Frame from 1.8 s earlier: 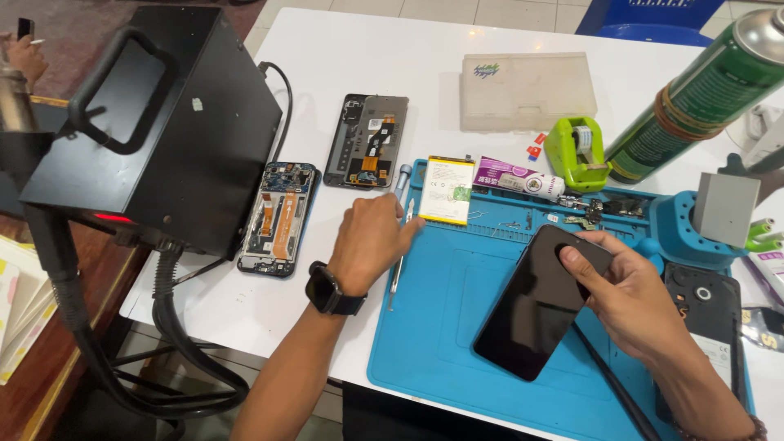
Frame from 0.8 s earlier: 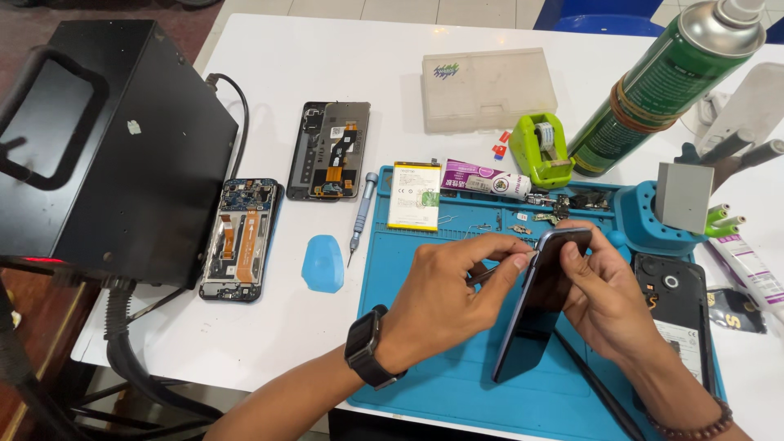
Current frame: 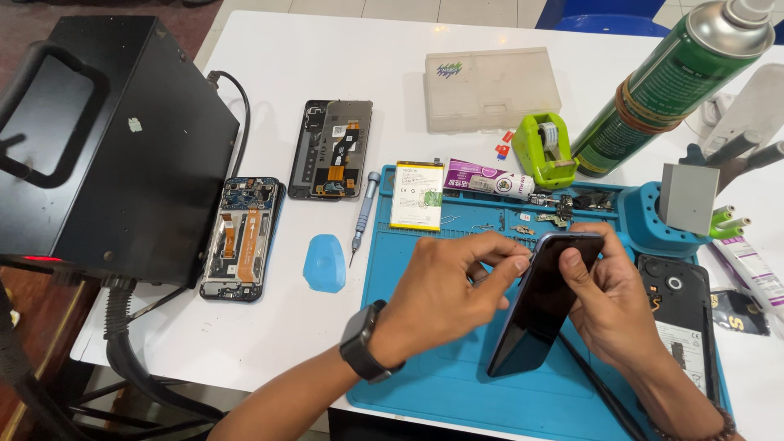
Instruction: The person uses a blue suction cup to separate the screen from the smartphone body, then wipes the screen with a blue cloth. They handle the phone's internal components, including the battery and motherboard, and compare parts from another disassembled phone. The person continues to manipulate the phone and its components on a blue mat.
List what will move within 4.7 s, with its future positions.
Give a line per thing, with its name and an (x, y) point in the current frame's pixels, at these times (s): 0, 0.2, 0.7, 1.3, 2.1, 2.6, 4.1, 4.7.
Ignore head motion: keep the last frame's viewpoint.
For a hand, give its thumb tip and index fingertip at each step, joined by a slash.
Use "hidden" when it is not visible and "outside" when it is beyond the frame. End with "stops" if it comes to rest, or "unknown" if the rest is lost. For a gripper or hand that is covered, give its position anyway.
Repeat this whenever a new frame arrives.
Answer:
black-screen smartphone with blue frame: (543, 304) (542, 307) (554, 310) (567, 334) (558, 303) (547, 310) (545, 313) (542, 315)
thin silver metal tool: (488, 273) hidden hidden hidden (404, 210) (396, 242) stops
left hand: (523, 264)/(524, 257) (524, 260)/(530, 260) (518, 267)/(523, 271) (528, 284)/(539, 292) (427, 195)/(409, 159) (505, 263)/(503, 258) (502, 259)/(507, 261) (500, 258)/(504, 253)
right hand: (573, 254)/(565, 238) (573, 252)/(559, 240) (571, 252)/(554, 233) (571, 262)/(537, 244) (561, 248)/(567, 227) (546, 259)/(561, 236) (544, 258)/(558, 239) (541, 259)/(552, 239)

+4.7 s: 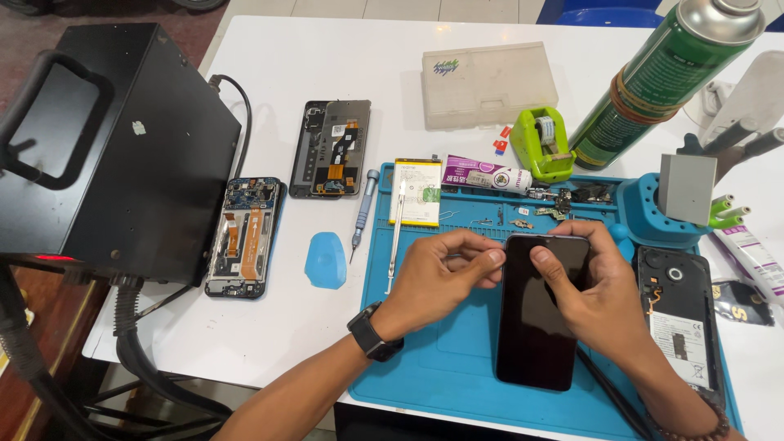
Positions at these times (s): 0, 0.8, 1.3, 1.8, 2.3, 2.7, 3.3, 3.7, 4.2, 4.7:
black-screen smartphone with blue frame: (540, 312) (542, 315) (532, 304) (497, 297) (453, 276) (538, 288) (531, 293) (437, 305) (440, 307) (448, 302)
black-handled brush: (590, 369) (590, 369) (590, 369) (590, 369) (590, 369) (590, 369) (505, 384) (348, 348) (320, 347) (320, 347)
flat blue plastic pry card: (326, 260) (326, 260) (326, 260) (326, 260) (326, 260) (326, 260) (326, 260) (326, 260) (333, 261) (355, 301)
left hand: (497, 256)/(502, 251) (488, 255)/(490, 255) (374, 239)/(372, 234) (383, 260)/(382, 217) (451, 305)/(440, 259) (484, 295)/(503, 292) (471, 332)/(475, 328) (362, 300)/(362, 279) (333, 271)/(301, 253) (349, 306)/(347, 277)
right hand: (538, 256)/(549, 236) (539, 253)/(551, 238) (551, 249)/(561, 235) (513, 243)/(513, 220) (464, 237)/(466, 208) (530, 201)/(516, 203) (536, 210)/(523, 213) (429, 229)/(423, 238) (440, 234)/(431, 238) (455, 230)/(445, 232)

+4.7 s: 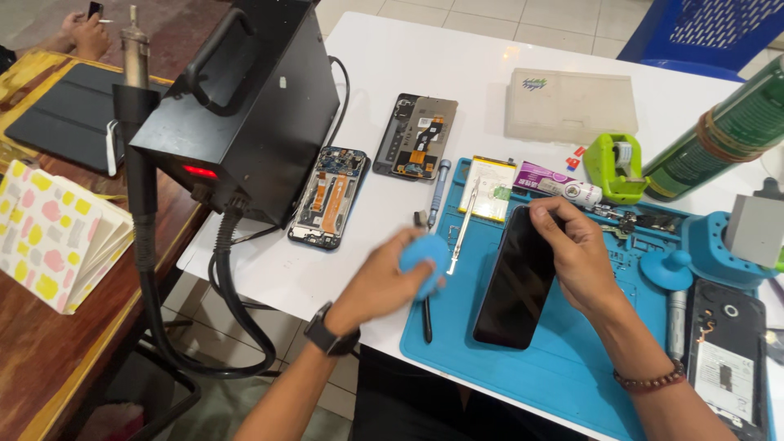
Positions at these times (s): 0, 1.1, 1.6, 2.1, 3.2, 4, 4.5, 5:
black-screen smartphone with blue frame: (517, 278) (553, 276) (557, 274) (549, 272) (563, 261) (610, 305) (559, 287) (568, 273)
flat blue plastic pry card: (424, 263) (510, 258) (519, 248) (520, 237) hidden (513, 277) (521, 248) (555, 288)
left hand: (426, 261)/(426, 237) (533, 251)/(525, 232) (540, 242)/(529, 232) (540, 236)/(528, 225) (504, 290)/(491, 290) (524, 278)/(501, 288) (516, 259)/(517, 237) (550, 296)/(577, 279)
right hand: (538, 212)/(526, 214) (555, 233)/(563, 222) (548, 224)/(571, 218) (550, 218)/(570, 216) (580, 211)/(599, 219) (649, 308)/(675, 303) (558, 322)/(567, 303) (600, 277)/(530, 239)

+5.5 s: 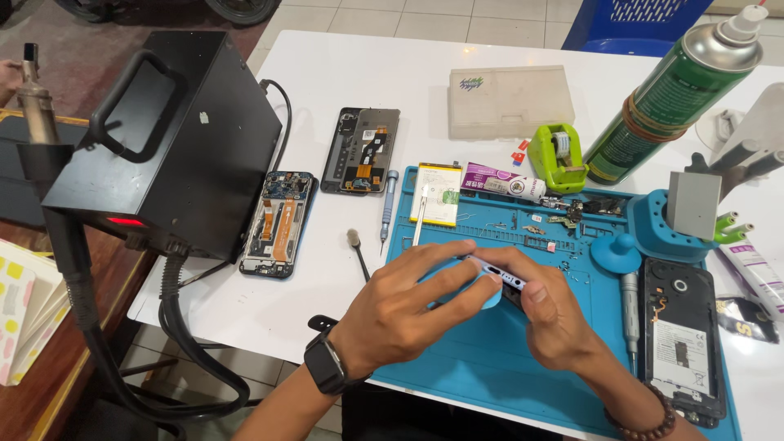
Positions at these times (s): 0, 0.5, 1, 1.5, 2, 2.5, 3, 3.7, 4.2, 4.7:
black-screen smartphone with blue frame: (502, 282) (512, 281) (521, 281) (535, 276) (543, 272) (545, 290) (554, 292) (573, 287) (568, 282) (559, 276)
flat blue plastic pry card: (485, 294) (462, 262) (483, 257) (495, 236) (493, 254) (547, 309) (481, 295) (507, 279) (506, 274) (480, 265)
left hand: (469, 299)/(490, 279) (449, 283)/(473, 266) (466, 268)/(486, 249) (485, 249)/(497, 229) (494, 262)/(496, 244) (533, 312)/(541, 289) (479, 302)/(484, 283) (494, 288)/(504, 274) (485, 283)/(501, 266) (471, 275)/(480, 261)
right hand: (535, 281)/(476, 259) (556, 271)/(492, 259) (566, 249)/(496, 242) (594, 242)/(523, 238) (611, 267)/(525, 246) (566, 281)/(542, 279) (623, 273)/(579, 280) (627, 252)/(579, 266) (622, 244)/(584, 256) (635, 232)/(606, 242)

